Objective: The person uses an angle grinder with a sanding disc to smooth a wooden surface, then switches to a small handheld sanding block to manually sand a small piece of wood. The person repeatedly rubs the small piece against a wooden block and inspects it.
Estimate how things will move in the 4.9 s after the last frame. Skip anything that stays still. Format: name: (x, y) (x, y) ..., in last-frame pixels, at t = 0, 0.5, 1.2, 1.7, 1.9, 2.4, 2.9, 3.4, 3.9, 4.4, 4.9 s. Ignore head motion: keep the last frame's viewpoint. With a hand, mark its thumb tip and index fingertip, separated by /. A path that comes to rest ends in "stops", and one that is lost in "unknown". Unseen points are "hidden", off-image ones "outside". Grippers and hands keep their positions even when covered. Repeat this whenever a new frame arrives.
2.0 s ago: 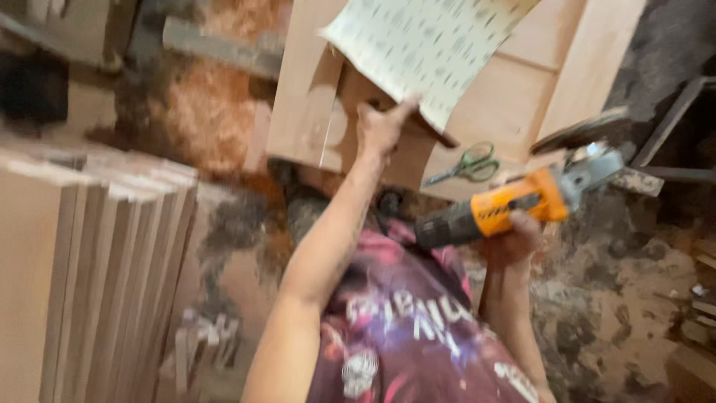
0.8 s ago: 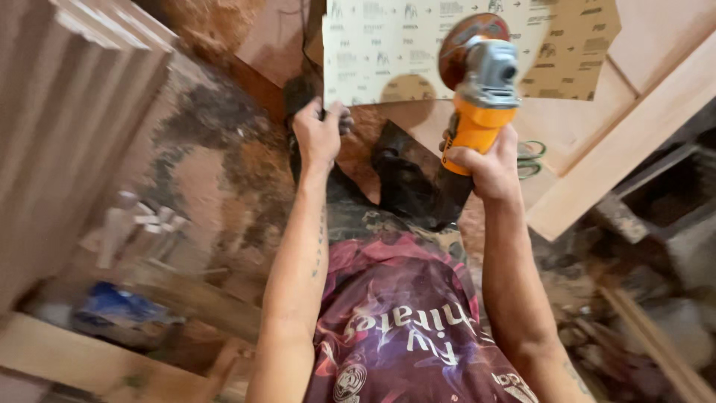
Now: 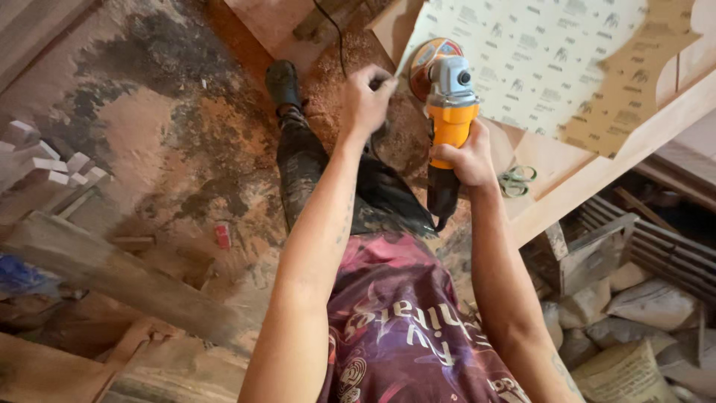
orange angle grinder: (451, 123) (432, 108) (391, 63) (398, 78) (401, 74) (402, 67) (396, 78) (397, 79) (407, 83) (413, 73) (416, 71)
cut sandpaper sheet: (543, 62) (550, 39) outside (501, 15) (501, 9) (506, 2) (491, 17) (486, 31) (506, 30) stops
left hand: (397, 75)/(394, 80) (388, 73)/(380, 69) (332, 20)/(323, 29) (340, 20)/(326, 31) (337, 21)/(323, 35) (339, 19)/(329, 25) (333, 40)/(327, 41) (334, 48)/(327, 55) (372, 109)/(370, 101) (430, 161)/(392, 101) (418, 161)/(385, 111)
right hand: (435, 149)/(441, 118) (412, 137)/(421, 124) (380, 106)/(391, 74) (386, 112)/(392, 84) (392, 106)/(393, 87) (386, 110)/(415, 73) (386, 123)/(407, 79) (388, 123)/(406, 82) (391, 126)/(406, 85) (405, 98)/(405, 75) (406, 95)/(403, 83)

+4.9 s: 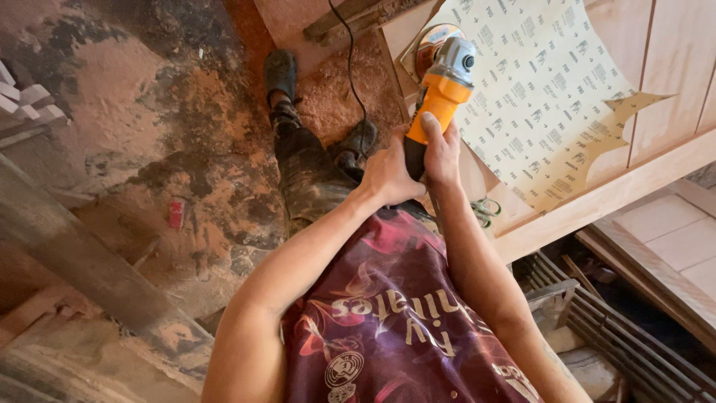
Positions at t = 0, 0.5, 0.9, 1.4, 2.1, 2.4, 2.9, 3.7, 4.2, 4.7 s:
left hand: (423, 185)/(401, 130) (428, 181)/(401, 129) (419, 183)/(398, 127) (429, 180)/(399, 127) (424, 183)/(402, 129) (424, 183)/(401, 130) (426, 181)/(402, 131) (432, 171)/(401, 137) stops
right hand: (427, 118)/(425, 107) (421, 119)/(421, 105) (423, 120)/(425, 106) (427, 121)/(427, 110) (429, 124)/(426, 110) (428, 125)/(425, 110) (426, 124)/(423, 109) (426, 119)/(423, 108) (470, 116)/(457, 112) (427, 113)/(425, 99)

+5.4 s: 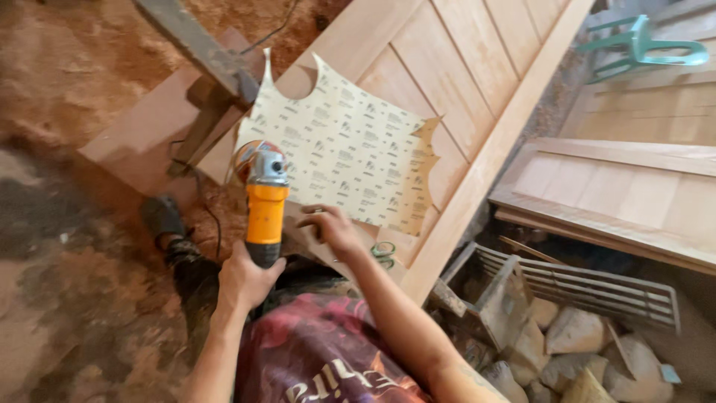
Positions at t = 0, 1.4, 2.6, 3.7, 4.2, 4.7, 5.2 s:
orange angle grinder: (265, 204) (197, 197) (260, 219) (261, 217) (256, 207) (265, 197) (284, 179)
short green pencil: hidden (309, 204) (244, 170) (275, 141) (286, 139) (334, 167) (343, 191)
left hand: (283, 258)/(250, 247) (182, 259)/(169, 235) (270, 264)/(249, 253) (266, 260)/(244, 250) (267, 251)/(238, 236) (288, 229)/(262, 221) (323, 214)/(293, 216)
right hand: (313, 214)/(301, 211) (316, 196)/(317, 200) (244, 176)/(249, 175) (282, 130)/(285, 135) (299, 139)/(302, 141) (339, 170)/(348, 173) (354, 191)/(351, 190)

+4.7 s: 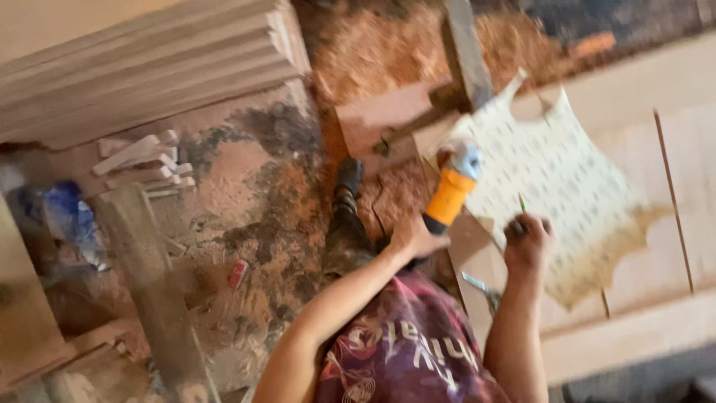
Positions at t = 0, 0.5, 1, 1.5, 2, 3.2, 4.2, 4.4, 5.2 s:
orange angle grinder: (451, 193) (469, 192) (518, 260) stops
short green pencil: (522, 209) (522, 230) (496, 201) hidden hidden hidden outside outside (523, 46)
wide metal chisel: hidden hidden hidden hidden hidden outside (427, 41) (446, 63) (491, 139)
left hand: (449, 238)/(429, 223) (487, 246)/(455, 236) (468, 207)/(465, 196) (331, 110)/(336, 115) (301, 129)/(307, 125) (283, 163)/(294, 164) outside outside (503, 50)/(523, 43)
right hand: (527, 214)/(535, 220) (535, 236)/(532, 234) (502, 207)/(499, 204) (354, 137)/(356, 137) (378, 34)/(375, 40) (396, 18)/outside (440, 21)/(431, 11) (459, 38)/(437, 39) (514, 113)/(475, 103)

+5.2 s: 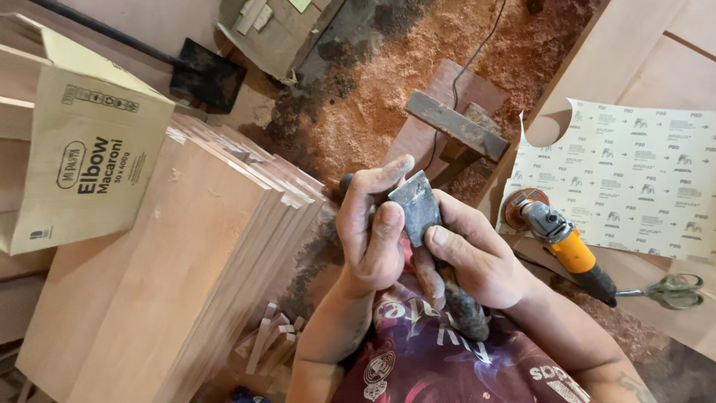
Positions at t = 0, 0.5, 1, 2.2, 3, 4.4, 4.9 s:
short green pencil: (401, 182) (398, 211) (389, 214) (373, 218) (380, 207) (387, 199) (384, 196)
wide metal chisel: (436, 252) (431, 261) (426, 263) (429, 257) (438, 254) (426, 250) (426, 246)
left hand: (387, 209)/(401, 169) (390, 227)/(398, 193) (385, 225)/(390, 196) (386, 234)/(390, 182) (399, 202)/(389, 158) (387, 218)/(387, 178) (386, 213)/(386, 182)
right hand: (435, 230)/(406, 226) (429, 251)/(405, 232) (422, 249)/(401, 230) (426, 234)/(399, 218) (425, 217)/(393, 210) (417, 231)/(400, 220) (416, 225)/(402, 218)

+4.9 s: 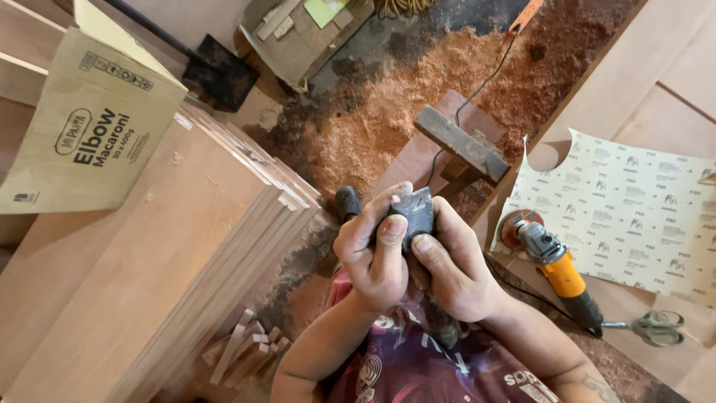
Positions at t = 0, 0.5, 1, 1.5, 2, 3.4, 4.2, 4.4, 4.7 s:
short green pencil: (396, 200) (399, 201) (402, 202) (405, 202) (405, 207) (394, 214) (402, 208) (396, 214) (387, 223)
wide metal chisel: (424, 257) (434, 268) (435, 266) (431, 263) (436, 257) (428, 266) (439, 264) (435, 267) (433, 267)
left hand: (395, 216)/(400, 189) (400, 221)/(409, 174) (404, 218)/(411, 182) (399, 214)/(406, 184) (389, 209)/(403, 185) (398, 226)/(396, 203) (386, 208)/(399, 198) (390, 208)/(406, 198) (409, 232)/(406, 200)
right hand: (419, 236)/(406, 226) (431, 240)/(400, 219) (433, 243)/(409, 227) (426, 240)/(413, 229) (431, 238)/(416, 229) (420, 248)/(411, 239) (439, 240)/(419, 236) (432, 243)/(411, 240) (429, 244)/(407, 232)

